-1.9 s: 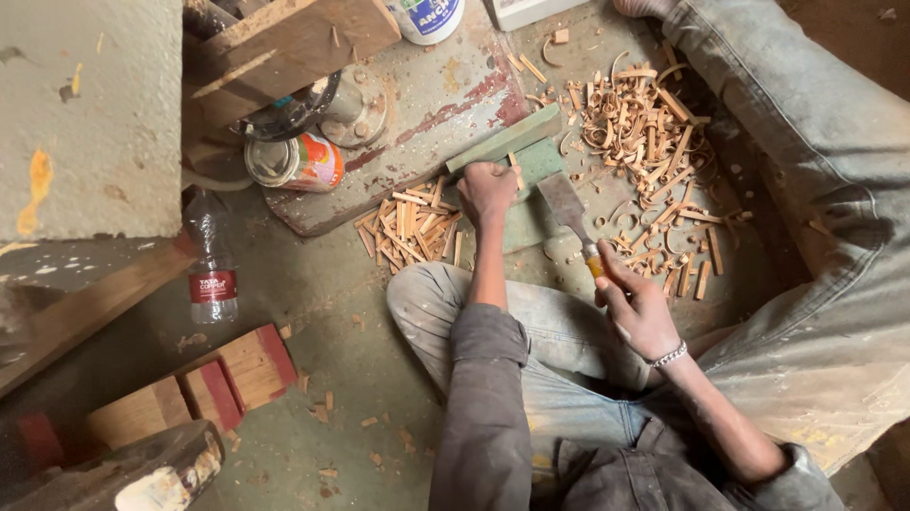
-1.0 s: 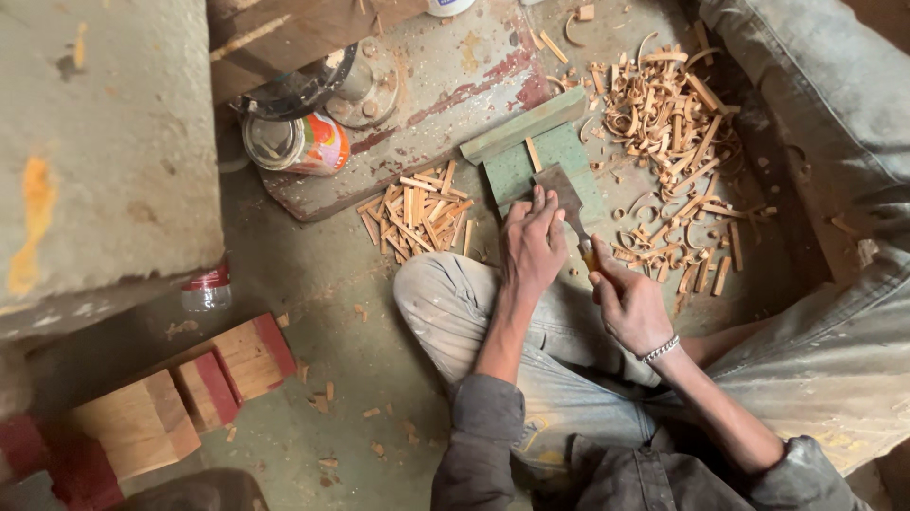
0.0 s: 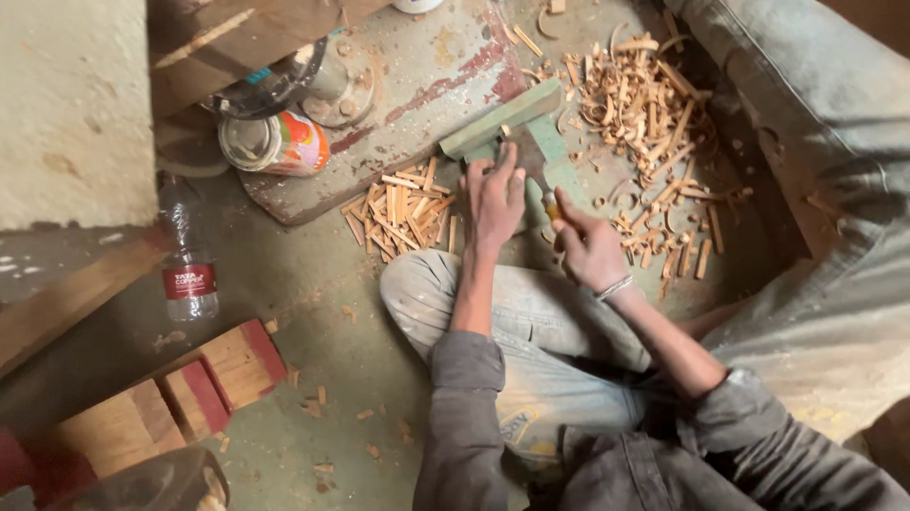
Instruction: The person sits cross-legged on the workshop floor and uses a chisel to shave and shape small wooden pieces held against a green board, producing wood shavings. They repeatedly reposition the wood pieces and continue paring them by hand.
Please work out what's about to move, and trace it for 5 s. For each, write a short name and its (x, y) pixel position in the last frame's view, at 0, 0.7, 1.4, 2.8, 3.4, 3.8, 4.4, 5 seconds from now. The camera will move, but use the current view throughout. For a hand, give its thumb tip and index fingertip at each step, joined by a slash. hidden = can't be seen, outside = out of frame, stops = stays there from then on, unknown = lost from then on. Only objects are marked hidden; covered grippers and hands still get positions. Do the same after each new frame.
wide chisel with orange handle: (545, 192) (576, 212) (550, 222) (538, 178) (598, 194) (577, 205) (577, 204) (559, 210)
small pale wooden strip: (506, 132) (499, 137) (495, 133) (495, 133) (506, 145) (502, 148) (472, 166) (577, 116)
left hand: (517, 181)/(511, 155) (510, 145)/(501, 143) (523, 186)/(516, 174) (484, 164)/(484, 137) (500, 153)/(499, 150) (498, 140)/(493, 150) (467, 162)/(465, 166) (544, 112)/(560, 101)
right hand: (561, 224)/(561, 190) (592, 253)/(592, 218) (567, 258)/(566, 217) (558, 208)/(555, 179) (614, 227)/(609, 196) (596, 241)/(591, 208) (594, 241)/(589, 206) (577, 246)/(574, 210)

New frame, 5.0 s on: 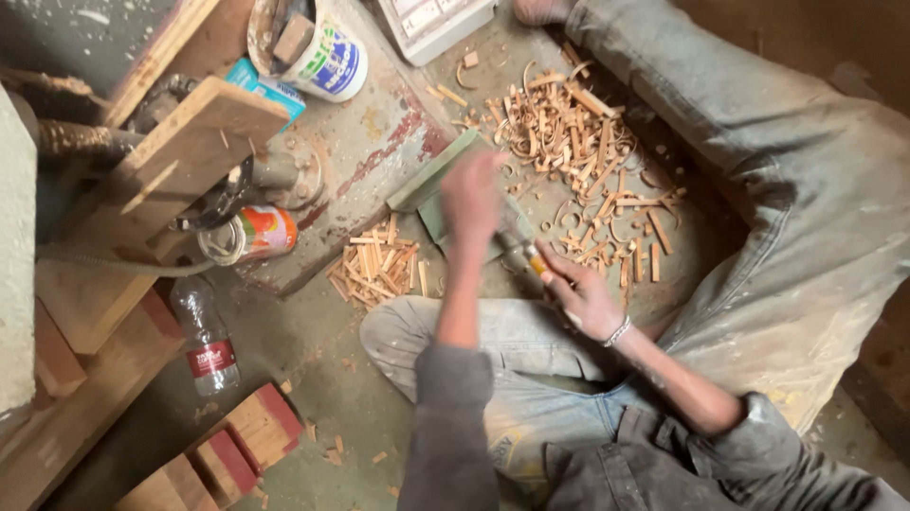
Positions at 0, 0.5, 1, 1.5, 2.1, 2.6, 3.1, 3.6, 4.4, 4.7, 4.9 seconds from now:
wide chisel with orange handle: (525, 246) (503, 234) (518, 243) (549, 216) (537, 234) (520, 248) (520, 248) (510, 234) (499, 214) (554, 221) (558, 224)
small pale wooden strip: (519, 160) (599, 101) stops
small orange-brown wooden strip: hidden hidden (572, 111) (460, 199) (456, 192) (444, 193) (444, 193) (444, 193) (444, 193) (459, 205) (453, 201)
left hand: (487, 164)/(501, 150) (577, 111)/(587, 102) (581, 123)/(577, 111) (459, 185)/(456, 190) (458, 177)/(450, 184) (483, 228)/(478, 219) (487, 231)/(480, 218) (484, 224)/(475, 209) (443, 213)/(443, 191) (456, 197)/(468, 187) (460, 199)/(457, 197)
right hand: (547, 277)/(540, 242) (540, 283)/(527, 266) (540, 275)/(530, 240) (566, 250)/(561, 216) (559, 269)/(550, 229) (546, 280)/(534, 244) (544, 276)/(529, 241) (535, 266)/(522, 235) (525, 240)/(517, 213) (576, 249)/(566, 221) (580, 256)/(570, 225)

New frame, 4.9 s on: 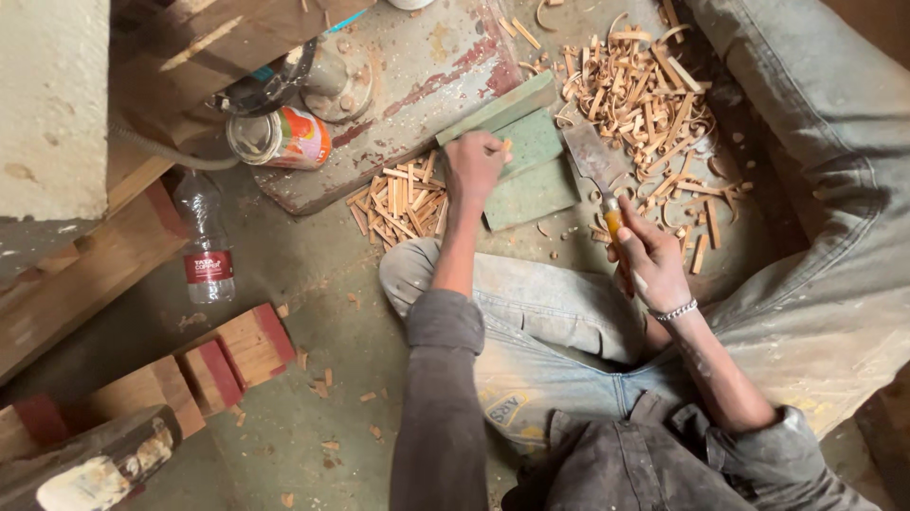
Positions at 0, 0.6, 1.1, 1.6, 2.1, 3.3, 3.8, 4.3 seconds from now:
wide chisel with orange handle: (607, 196) (547, 214) (540, 214) (536, 189) (581, 194) (591, 186) (552, 214) (549, 213)
left hand: (505, 151)/(502, 148) (505, 165)/(502, 157) (521, 181)/(515, 163) (522, 157)/(513, 139) (508, 143)/(493, 135) (508, 149)/(502, 149) (487, 145)/(493, 153) (533, 189)/(527, 168)
right hand: (623, 232)/(618, 200) (562, 250)/(561, 214) (553, 252)/(551, 217) (550, 219)/(546, 187) (599, 230)/(594, 196) (601, 225)/(604, 189) (571, 252)/(569, 215) (567, 252)/(563, 213)

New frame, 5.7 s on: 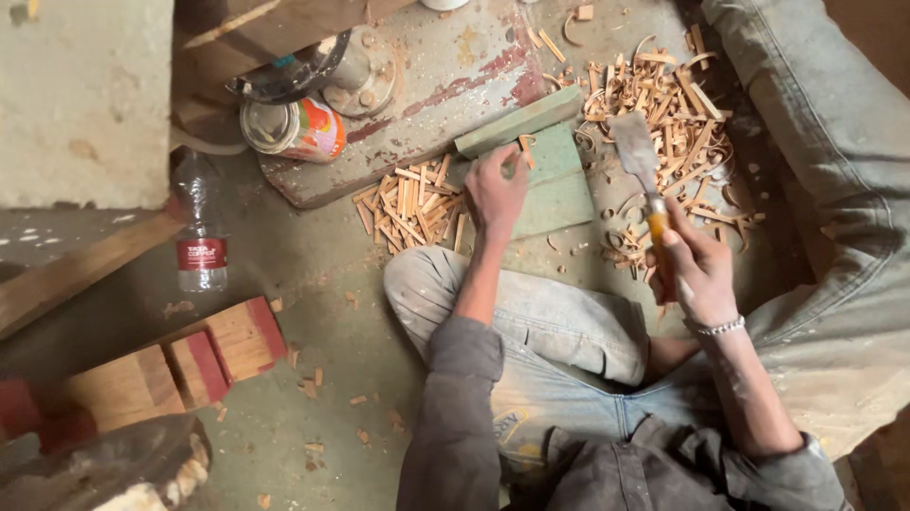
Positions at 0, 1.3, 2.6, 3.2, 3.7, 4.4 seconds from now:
wide chisel with orange handle: (653, 196) (612, 210) (539, 225) (593, 215) (613, 207) (648, 104)
small orange-brown wooden strip: (526, 150) (492, 166) hidden hidden hidden hidden
small brown wooden strip: hidden hidden hidden (512, 186) (538, 141) hidden
left hand: (523, 159)/(513, 148) (491, 169)/(488, 153) (689, 93)/(694, 95) (506, 158)/(496, 152) (526, 129)/(530, 126) (570, 190)/(571, 170)
right hand: (668, 235)/(666, 201) (622, 247)/(626, 212) (568, 273)/(556, 256) (607, 252)/(605, 216) (628, 244)/(625, 212) (620, 155)/(638, 141)

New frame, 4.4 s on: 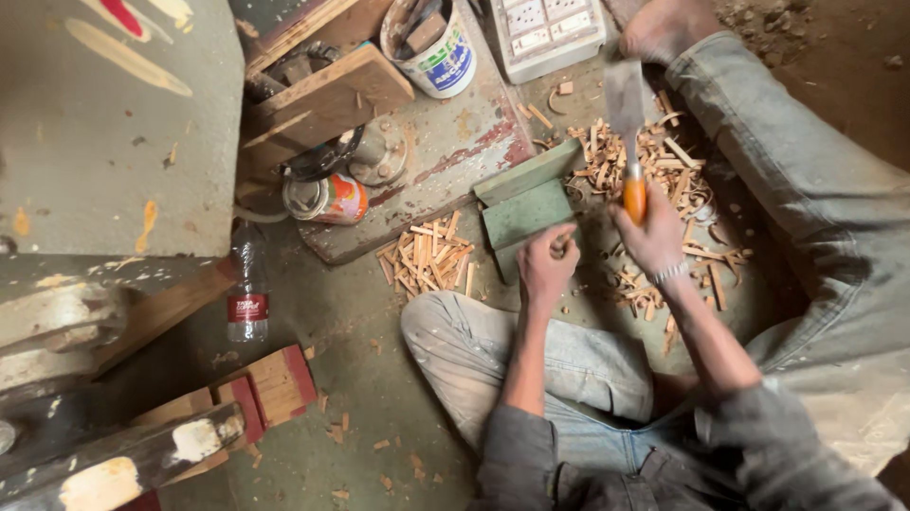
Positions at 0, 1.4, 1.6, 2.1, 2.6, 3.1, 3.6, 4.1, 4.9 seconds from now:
wide chisel with orange handle: (633, 162) (626, 248) (627, 241) (631, 242) (623, 246) (586, 273) (591, 276) (580, 277) (578, 278)
small brown wooden strip: hidden hidden hidden (538, 270) (523, 208) stops
left hand: (571, 240)/(570, 223) (531, 240)/(525, 230) (545, 281)/(539, 268) (535, 253)/(527, 245) (518, 208)/(514, 202) (518, 215)/(521, 201) (529, 247)/(534, 229) (534, 260)/(538, 232) (545, 264)/(542, 232)
right hand: (613, 207)/(629, 194) (607, 294)/(610, 274) (601, 281)/(607, 263) (606, 281)/(611, 266) (603, 286)/(613, 272) (592, 317)/(597, 281) (603, 317)/(606, 277) (594, 311)/(590, 276) (591, 309)/(584, 272)

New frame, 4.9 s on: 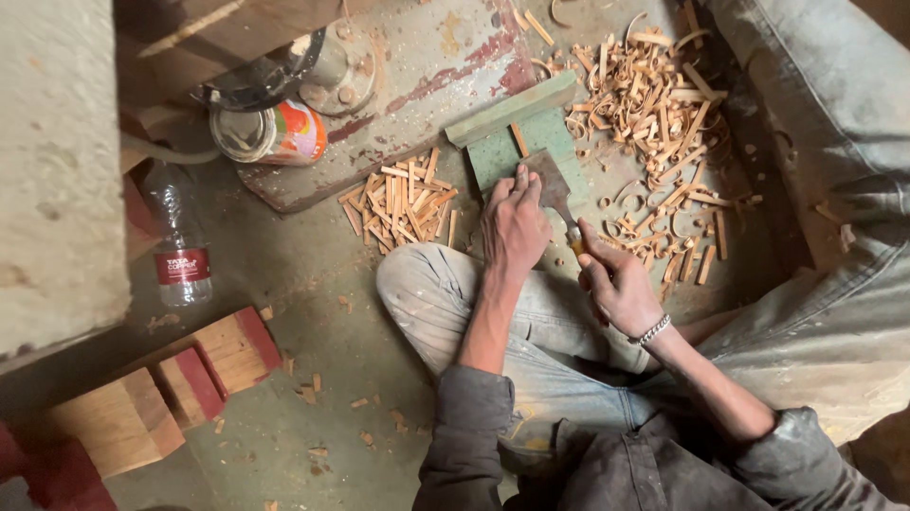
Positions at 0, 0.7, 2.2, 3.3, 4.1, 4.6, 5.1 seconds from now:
wide chisel with orange handle: (570, 224) (552, 185) (539, 180) (598, 224) (565, 225) stops
left hand: (532, 208)/(530, 171) (507, 182)/(512, 144) (516, 183)/(531, 143) (517, 145)/(510, 146) (551, 198)/(538, 178) (548, 208)/(541, 182) (547, 205)/(540, 179)
right hand: (585, 259)/(578, 218) (566, 214)/(561, 183) (546, 206)/(544, 175) (609, 262)/(609, 222) (578, 263)/(571, 222) (582, 267)/(576, 231) (578, 262)/(573, 223)

